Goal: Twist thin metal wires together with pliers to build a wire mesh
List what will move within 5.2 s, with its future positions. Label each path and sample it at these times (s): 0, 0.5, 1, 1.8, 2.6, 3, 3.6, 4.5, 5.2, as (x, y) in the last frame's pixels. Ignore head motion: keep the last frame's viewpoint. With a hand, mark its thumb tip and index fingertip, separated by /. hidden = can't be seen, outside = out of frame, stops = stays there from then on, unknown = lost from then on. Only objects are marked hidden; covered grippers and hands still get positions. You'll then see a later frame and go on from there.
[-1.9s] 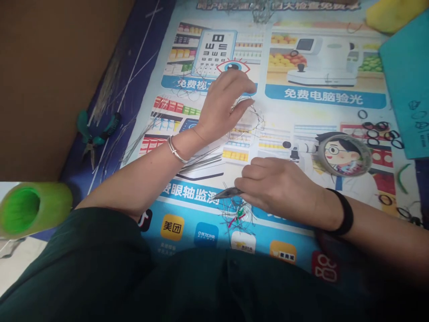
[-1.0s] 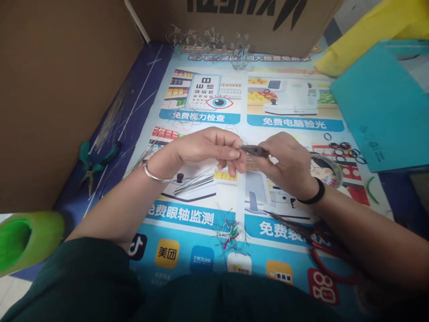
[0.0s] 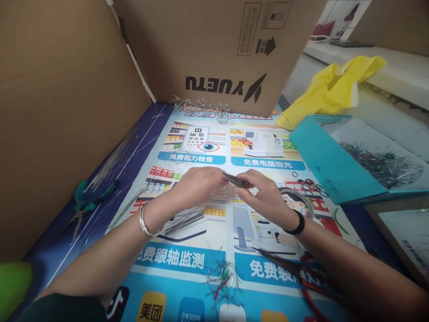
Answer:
yellow-handled needle-nose pliers: (241, 183) (251, 181) (243, 180) (247, 178) (249, 178) (245, 182) (238, 197) (236, 204) (236, 205)
ring-shaped thin wire mesh: (218, 190) (221, 190) (222, 191) (226, 189) (228, 192) (227, 191) (221, 188) stops
left hand: (224, 181)/(223, 183) (230, 180)/(233, 184) (224, 181)/(229, 183) (234, 177)/(232, 178) (235, 178)/(232, 180) (233, 177)/(233, 179) (222, 165)/(222, 171) (223, 173)/(228, 178) (224, 173)/(225, 178)
right hand: (238, 187)/(236, 184) (240, 183)/(246, 188) (238, 182)/(238, 186) (235, 182)/(237, 182) (235, 182)/(239, 183) (233, 184)/(235, 185) (234, 198)/(230, 216) (232, 206)/(231, 229) (229, 208)/(235, 229)

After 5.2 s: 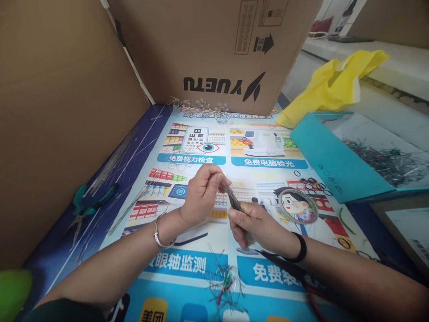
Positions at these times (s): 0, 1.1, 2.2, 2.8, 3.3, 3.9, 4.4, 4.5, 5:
yellow-handled needle-nose pliers: (237, 207) (235, 207) (237, 204) (237, 204) (237, 203) (237, 203) (235, 204) (235, 204) (262, 183)
right hand: (230, 210)/(237, 232) (227, 210)/(233, 235) (229, 207)/(235, 232) (231, 206)/(235, 231) (231, 204)/(235, 228) (231, 205)/(237, 227) (228, 208)/(238, 225) (228, 208)/(238, 225) (243, 187)/(243, 185)

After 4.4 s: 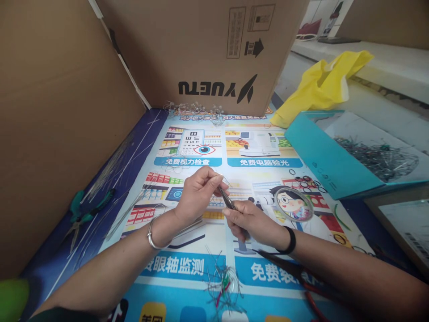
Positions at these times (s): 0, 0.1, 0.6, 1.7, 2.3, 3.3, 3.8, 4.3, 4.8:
yellow-handled needle-nose pliers: (230, 205) (230, 205) (256, 183) (242, 187) (246, 178) (236, 175) stops
ring-shaped thin wire mesh: (216, 193) (216, 193) (215, 189) (218, 190) (212, 183) (213, 185) (214, 187) (213, 191) (213, 193)
left hand: (223, 176)/(220, 183) (224, 176)/(221, 183) (225, 179)/(227, 182) (225, 183)/(225, 179) (202, 161)/(205, 161) (213, 170)/(216, 175) (215, 171)/(217, 180) (216, 172)/(215, 181) (217, 172)/(215, 183)
right hand: (223, 209)/(234, 226) (223, 209)/(234, 225) (237, 187)/(238, 185) (233, 188)/(243, 194) (237, 178)/(246, 188) (229, 177)/(236, 181) stops

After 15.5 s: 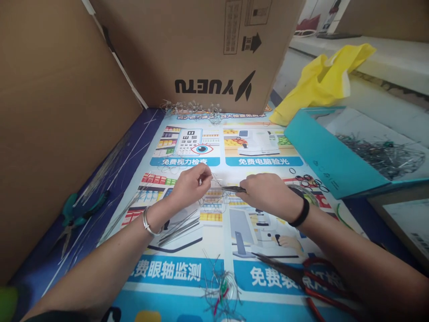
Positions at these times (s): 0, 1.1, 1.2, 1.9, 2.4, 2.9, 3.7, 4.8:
yellow-handled needle-nose pliers: (239, 190) (236, 184) (235, 184) (233, 187) (231, 189) (235, 186) stops
right hand: (238, 192)/(248, 192) (243, 184)/(247, 190) (243, 185)/(246, 190) (244, 187)/(245, 193) (241, 188)/(242, 193) (242, 187)/(245, 191) stops

